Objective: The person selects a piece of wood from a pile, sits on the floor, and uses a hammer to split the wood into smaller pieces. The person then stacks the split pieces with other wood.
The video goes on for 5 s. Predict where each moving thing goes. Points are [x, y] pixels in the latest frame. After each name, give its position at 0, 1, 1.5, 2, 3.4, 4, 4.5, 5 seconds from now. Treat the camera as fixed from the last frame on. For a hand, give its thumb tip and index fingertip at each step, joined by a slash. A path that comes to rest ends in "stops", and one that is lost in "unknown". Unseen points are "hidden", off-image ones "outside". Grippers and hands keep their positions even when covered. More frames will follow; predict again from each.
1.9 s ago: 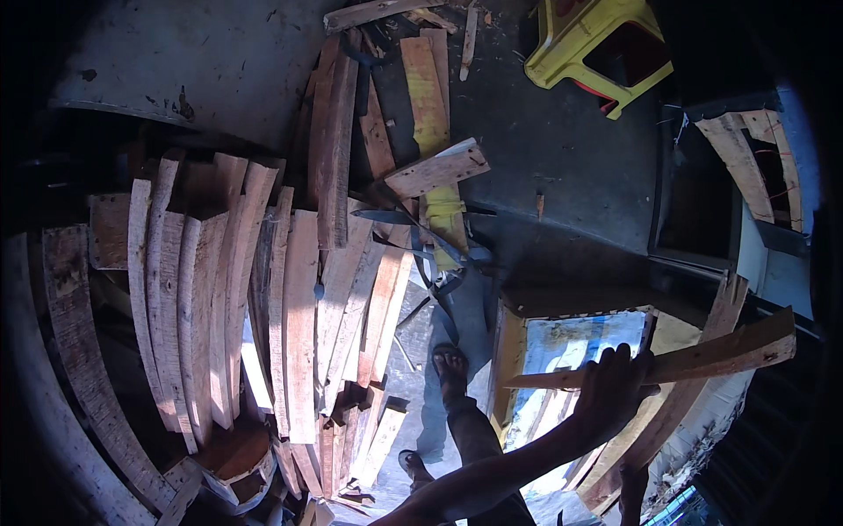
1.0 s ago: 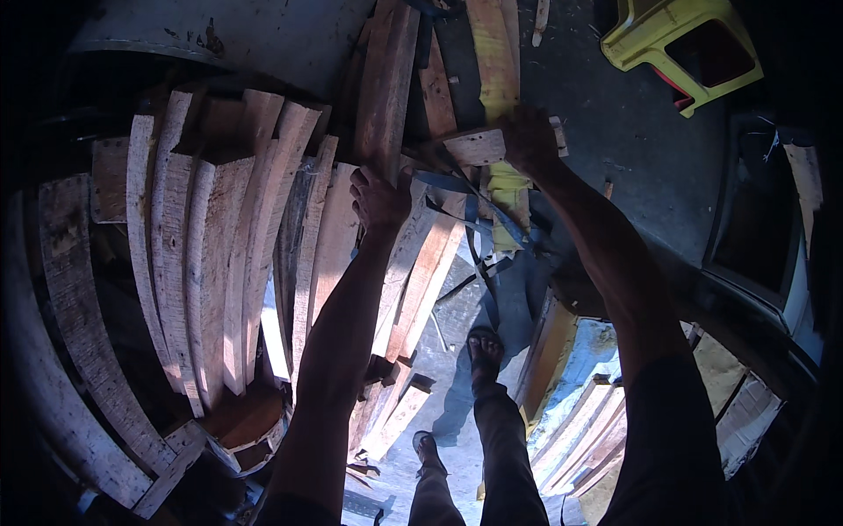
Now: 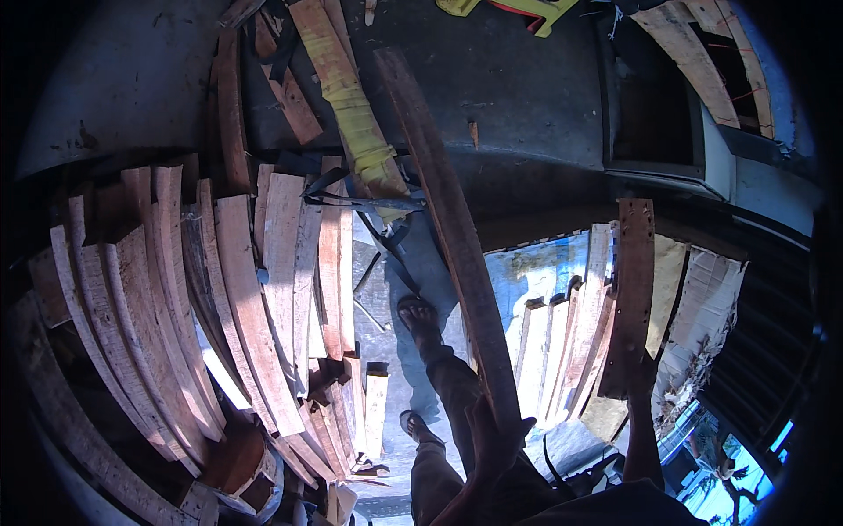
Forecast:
short board with nail holes: [632, 300] [564, 297] [564, 297] [564, 297] [564, 297] [564, 297] [564, 297] hidden
long wooden beam: [457, 237] [410, 468] [362, 407] [362, 407] hidden hidden hidden hidden
plank with yellow foam: [350, 112] [350, 112] [350, 112] [350, 112] [616, 281] [624, 345] stops
black rubber strap: [391, 256] [391, 256] [391, 256] [391, 256] [441, 352] [556, 359] [534, 207] [524, 185]
broken wooden plank: [288, 89] [288, 89] [288, 89] [288, 89] [288, 89] [288, 89] [288, 89] [271, 61]
left hand: [530, 421]/[495, 396] [409, 496]/[401, 493] [372, 484]/[371, 480] [451, 423]/[450, 416] [461, 420]/[448, 417] [546, 479]/[543, 459] [393, 298]/[372, 272] [259, 161]/[220, 159]
right hand: [633, 351]/[628, 351] [469, 520]/[456, 507] [459, 507]/[449, 494] [422, 327]/[427, 308] [614, 391]/[636, 369] [589, 466]/[594, 414] [533, 215]/[554, 169] [297, 131]/[305, 81]

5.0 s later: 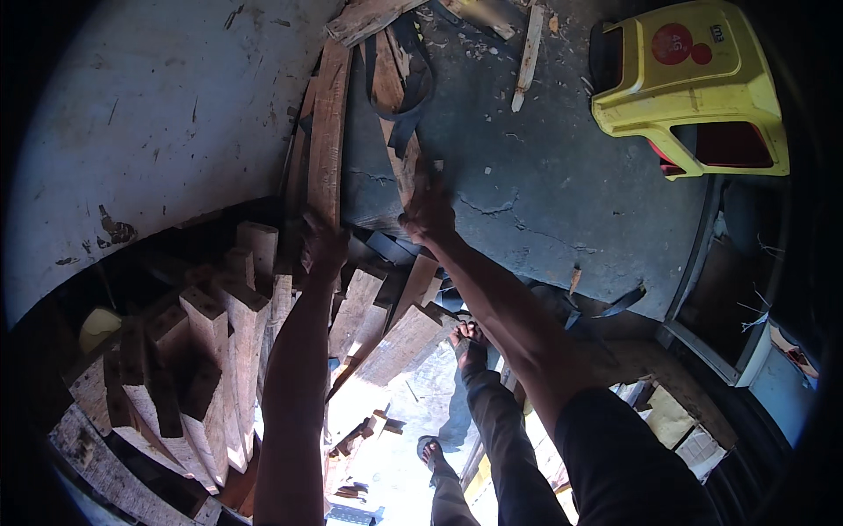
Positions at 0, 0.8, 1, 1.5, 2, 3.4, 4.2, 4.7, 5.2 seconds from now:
long square wooden batten: [327, 145] [414, 228] [368, 285] [360, 400] [588, 452] hidden hidden hidden hidden
broken wooden plank: [400, 131] [614, 65] [554, 109] [598, 143] [579, 437] hidden hidden hidden hidden
left hand: [350, 227]/[303, 207] [430, 403]/[434, 374] [421, 456]/[421, 426] [404, 506]/[407, 483] outside/[512, 515] unknown
right hand: [403, 215]/[429, 157] [645, 156]/[645, 123] [600, 226]/[608, 174] [616, 254]/[626, 207] outside/[546, 509] [618, 454]/[621, 420] unknown

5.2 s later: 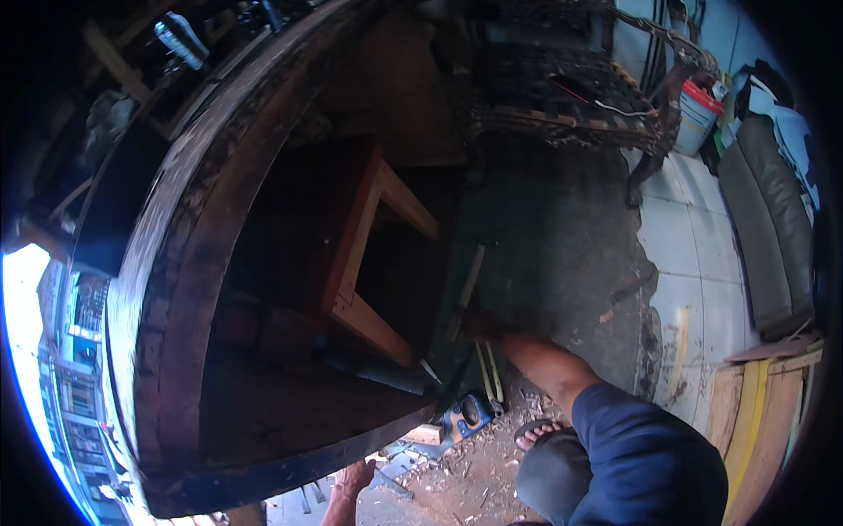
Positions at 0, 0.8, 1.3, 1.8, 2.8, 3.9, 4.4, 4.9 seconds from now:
short thick wooden block: [421, 434] [403, 474] outside outside outside stops
claw hammer with wooden handle: [469, 287] [538, 309] [474, 449] [429, 494] [432, 481] [432, 481] [432, 481] [424, 480]
pale splintered stick with nails: [320, 463] [320, 463] [320, 463] [320, 463] outside outside outside [442, 525]
left hand: [377, 464]/[361, 438] [415, 467]/[400, 460] [463, 521]/outside outside outside outside outside [461, 519]/[455, 525]
right hand: [465, 328]/[461, 316] [535, 333]/[537, 307] [520, 455]/[508, 445] [466, 487]/[458, 476] [407, 498]/[414, 496] [481, 431]/[474, 425] [479, 434]/[469, 427] [468, 468]/[447, 453]

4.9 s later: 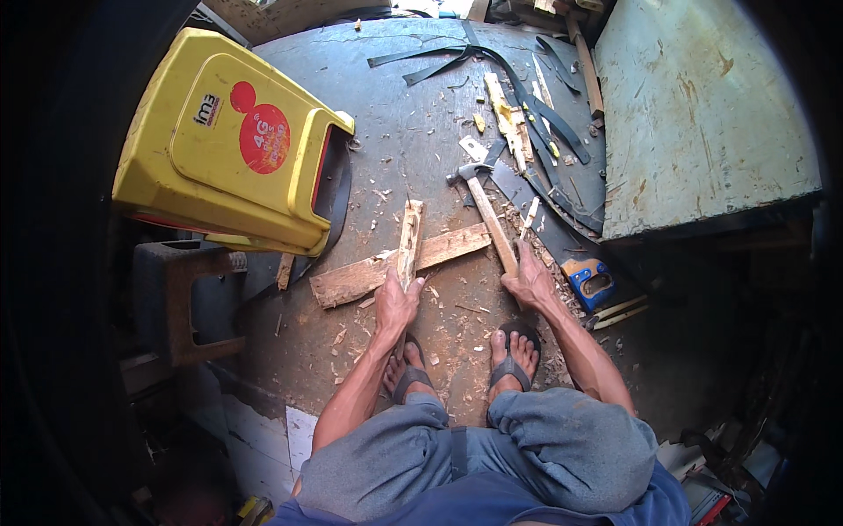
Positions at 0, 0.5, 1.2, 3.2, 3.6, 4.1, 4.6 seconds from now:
claw hammer with wooden handle: [491, 224] [457, 240] [451, 240] [444, 302] [445, 277] [444, 261] [431, 295]
pale splintered stick with nails: [407, 256] [402, 263] [404, 265] [398, 287] [399, 282] [399, 288] [400, 281]
left hand: [416, 279]/[397, 269] [413, 284]/[393, 286] [413, 288]/[394, 290] [417, 291]/[412, 294] [418, 284]/[404, 294] stops
right hand: [502, 278]/[513, 246] [485, 289]/[492, 263] [482, 294]/[495, 282] [482, 315]/[493, 302] [478, 298]/[491, 286] [478, 294]/[492, 283] [476, 291]/[486, 280]

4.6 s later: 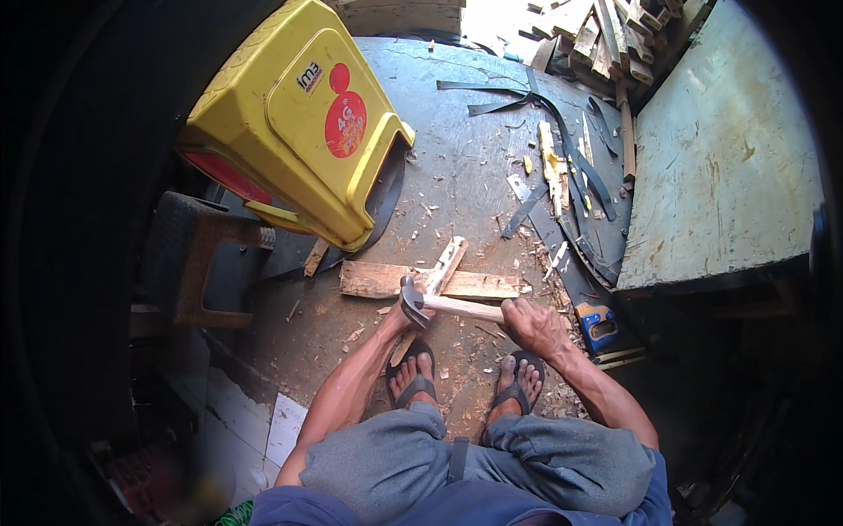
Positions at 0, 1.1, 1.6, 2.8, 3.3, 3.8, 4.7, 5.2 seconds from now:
claw hammer with wooden handle: [464, 309] [506, 253] [509, 275] [567, 253] [529, 254] [524, 270] [542, 299] [556, 315]
pale splintered stick with nails: [432, 292] [441, 280] [441, 283] [449, 281] [447, 282] [452, 280] [429, 272] [445, 277]
left hand: [446, 303]/[426, 307] [442, 304]/[419, 302] [442, 302]/[419, 304] [444, 305]/[423, 305] [441, 301]/[421, 301] [446, 301]/[426, 300] [424, 281]/[433, 305] [429, 297]/[435, 324]
right hand: [499, 315]/[510, 307] [503, 309]/[520, 304] [511, 323]/[526, 318] [526, 323]/[539, 321] [517, 322]/[530, 319] [518, 328]/[532, 325] [534, 329]/[538, 339] [612, 364]/[617, 345]

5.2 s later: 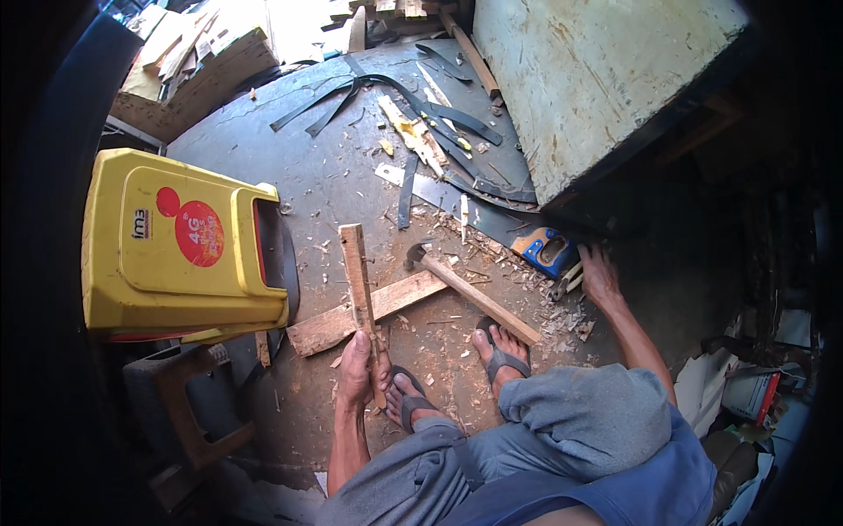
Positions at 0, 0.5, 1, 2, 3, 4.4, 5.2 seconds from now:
pale splintered stick with nails: [361, 302] [368, 300] [377, 296] [360, 283] [369, 281] [368, 312] [372, 319]
pincers with yellow handles: [576, 276] [571, 287] [459, 293] [414, 292] [444, 282] [456, 310] [450, 309]
left hand: [356, 331]/[381, 348] [364, 325]/[384, 344] [375, 322]/[395, 345] [364, 311]/[396, 326] [349, 321]/[388, 341] [374, 365]/[374, 363] [386, 371]/[376, 373]
right hand: [586, 271]/[580, 251] [592, 288]/[590, 274] [490, 309]/[472, 280] [442, 307]/[452, 300] [473, 295]/[448, 261] [477, 329]/[477, 311] [483, 326]/[465, 300]

